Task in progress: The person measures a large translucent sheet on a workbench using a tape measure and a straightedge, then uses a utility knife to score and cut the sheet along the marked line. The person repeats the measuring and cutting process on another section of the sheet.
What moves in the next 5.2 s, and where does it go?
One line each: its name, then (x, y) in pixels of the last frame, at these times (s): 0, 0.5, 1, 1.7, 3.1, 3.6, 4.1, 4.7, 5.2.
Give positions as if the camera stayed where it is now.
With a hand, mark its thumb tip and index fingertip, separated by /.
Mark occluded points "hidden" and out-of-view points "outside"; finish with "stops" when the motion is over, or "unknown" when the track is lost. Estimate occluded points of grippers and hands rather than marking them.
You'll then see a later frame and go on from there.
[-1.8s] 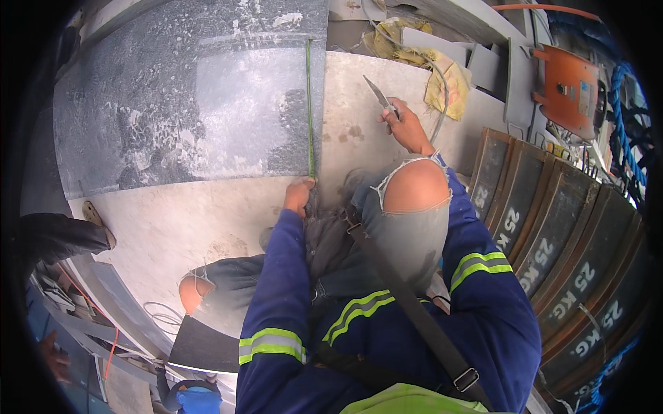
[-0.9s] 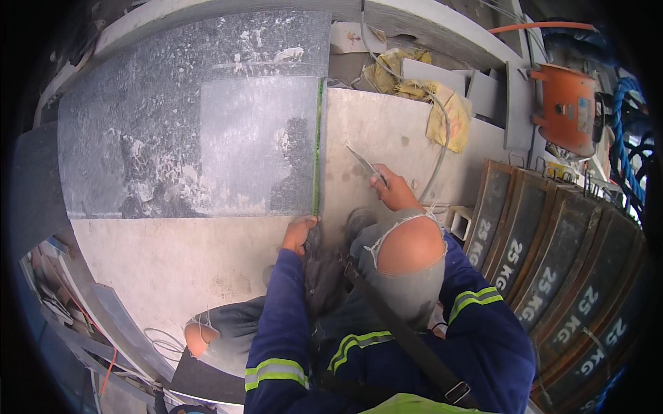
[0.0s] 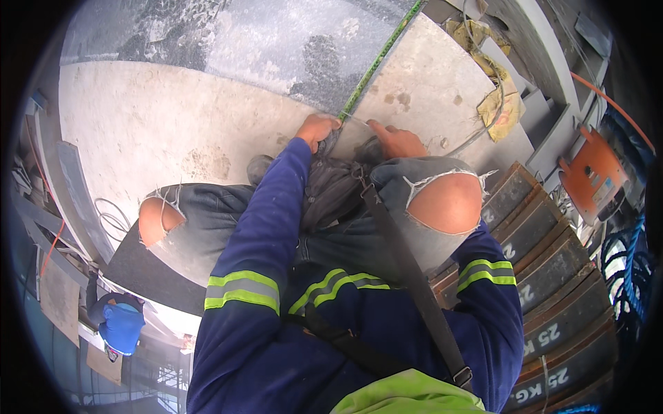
right hand: (385, 145)/(372, 123) (380, 153)/(368, 125) (379, 156)/(370, 126) (369, 156)/(360, 129) (370, 161)/(365, 128) (379, 150)/(370, 125) (385, 152)/(371, 126) (383, 152)/(369, 126) (374, 151)/(372, 134)

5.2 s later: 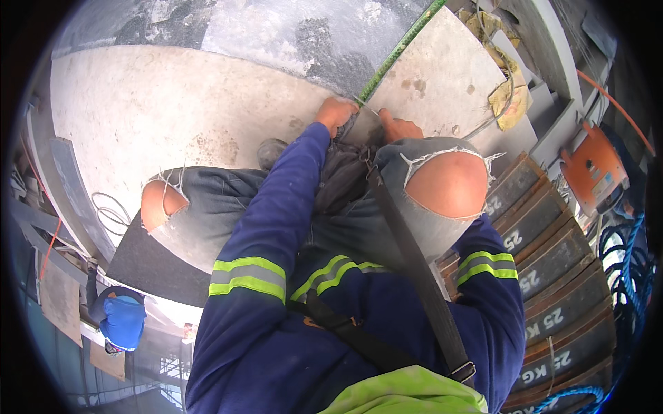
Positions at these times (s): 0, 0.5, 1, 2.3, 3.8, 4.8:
tape measure with green blade: (348, 121) (359, 116) (360, 121) (360, 126) (248, 363) (226, 346)
left hand: (358, 108)/(357, 110) (363, 114)/(361, 113) (359, 120)/(357, 119) (361, 125)/(360, 124) (186, 316)/(200, 287) (168, 317)/(192, 289)
right hand: (388, 136)/(386, 119) (392, 138)/(389, 122) (393, 132)/(390, 119) (389, 125)/(388, 116) (395, 135)/(393, 124) (365, 118)/(366, 116)

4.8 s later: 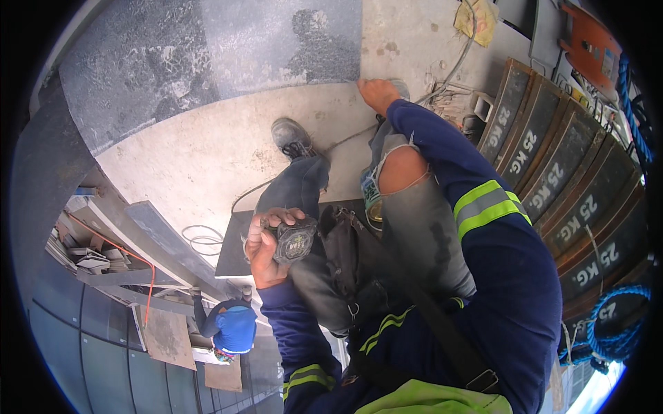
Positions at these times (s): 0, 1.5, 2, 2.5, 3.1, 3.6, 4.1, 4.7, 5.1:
tape measure with green blade: (294, 239) hidden (595, 370) (595, 374) hidden hidden hidden hidden hidden
utility knife: hidden (541, 355) (521, 363) (538, 349) outside outside (331, 246) (314, 101) (353, 95)
long metal straightedge bar: (556, 385) (556, 385) (556, 385) (549, 381) hidden outside (170, 263) (228, 114) (242, 77)
right hand: (365, 89)/(365, 87) (533, 366)/(534, 352) (528, 364)/(527, 358) (554, 346)/(547, 338) unknown

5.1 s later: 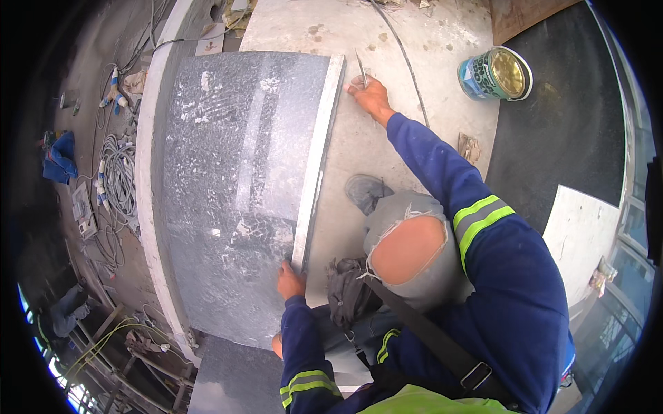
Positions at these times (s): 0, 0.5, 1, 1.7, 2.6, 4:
utility knife: (363, 75) (348, 50) hidden hidden hidden (329, 77)
long metal straightedge bar: (312, 181) (308, 185) (308, 183) (308, 185) (296, 188) (297, 256)
left hand: (304, 273)/(286, 265) (304, 278)/(286, 269) (304, 277)/(286, 268) (304, 276)/(288, 267) (306, 282)/(286, 274) (277, 318)/(296, 321)
right hand: (339, 90)/(349, 86) (335, 60)/(338, 57) (337, 53)/(341, 54) (336, 47)/(338, 51) (335, 50)/(338, 54) (337, 87)/(317, 70)

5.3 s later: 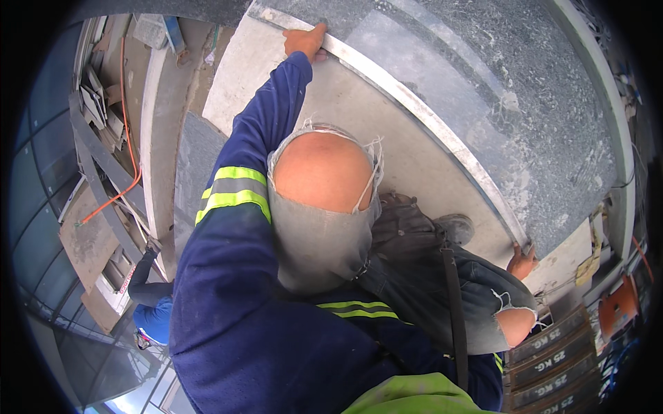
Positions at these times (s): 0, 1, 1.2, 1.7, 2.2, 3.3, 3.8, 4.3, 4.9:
utility knife: (525, 248) (524, 245) (524, 243) (517, 254) (502, 268) (526, 257) (509, 272) (519, 259) (521, 252)
long metal straightedge bar: (420, 109) (418, 108) (428, 124) (471, 166) (493, 185) (494, 185) (495, 192) (496, 191) (498, 187)
left hand: (328, 27)/(291, 37) (322, 24)/(287, 33) (324, 21)/(305, 32) (305, 9)/(289, 25) (479, 127)/(516, 139) (475, 164)/(500, 193) (479, 171)/(505, 201) (483, 174)/(509, 208) (479, 170)/(504, 202)
right hand: (517, 244)/(535, 242) (514, 242)/(532, 241) (513, 244)/(529, 242) (508, 245)/(522, 262) (503, 267)/(505, 267) (519, 252)/(521, 260) (516, 266)/(508, 267) (517, 248)/(512, 259) (517, 236)/(519, 249)

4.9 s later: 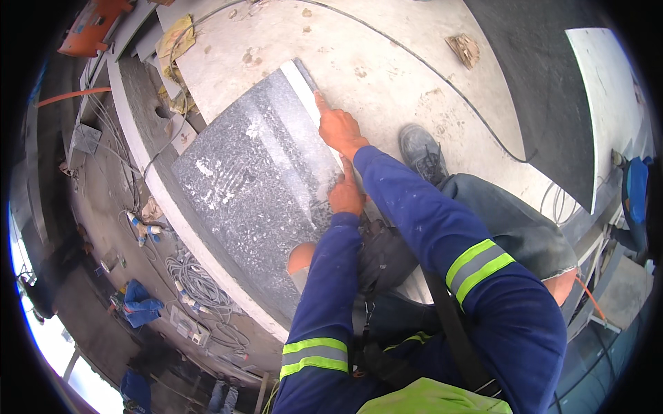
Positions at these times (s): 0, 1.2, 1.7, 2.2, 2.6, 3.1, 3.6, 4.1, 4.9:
utility knife: (316, 91) (319, 93) (315, 106) (323, 107) (329, 111) (309, 81) (358, 156) (324, 91) hidden
long metal straightedge bar: (343, 166) (348, 166) (345, 170) (347, 172) (350, 175) (341, 160) (352, 170) (357, 174) (369, 200)
right hand: (327, 120)/(318, 92) (320, 114)/(318, 97) (310, 120)/(309, 106) (326, 122)/(323, 107) (331, 128)/(327, 110) (320, 104)/(316, 87) (363, 176)/(361, 156) (332, 112)/(326, 105) (398, 236)/(397, 231)

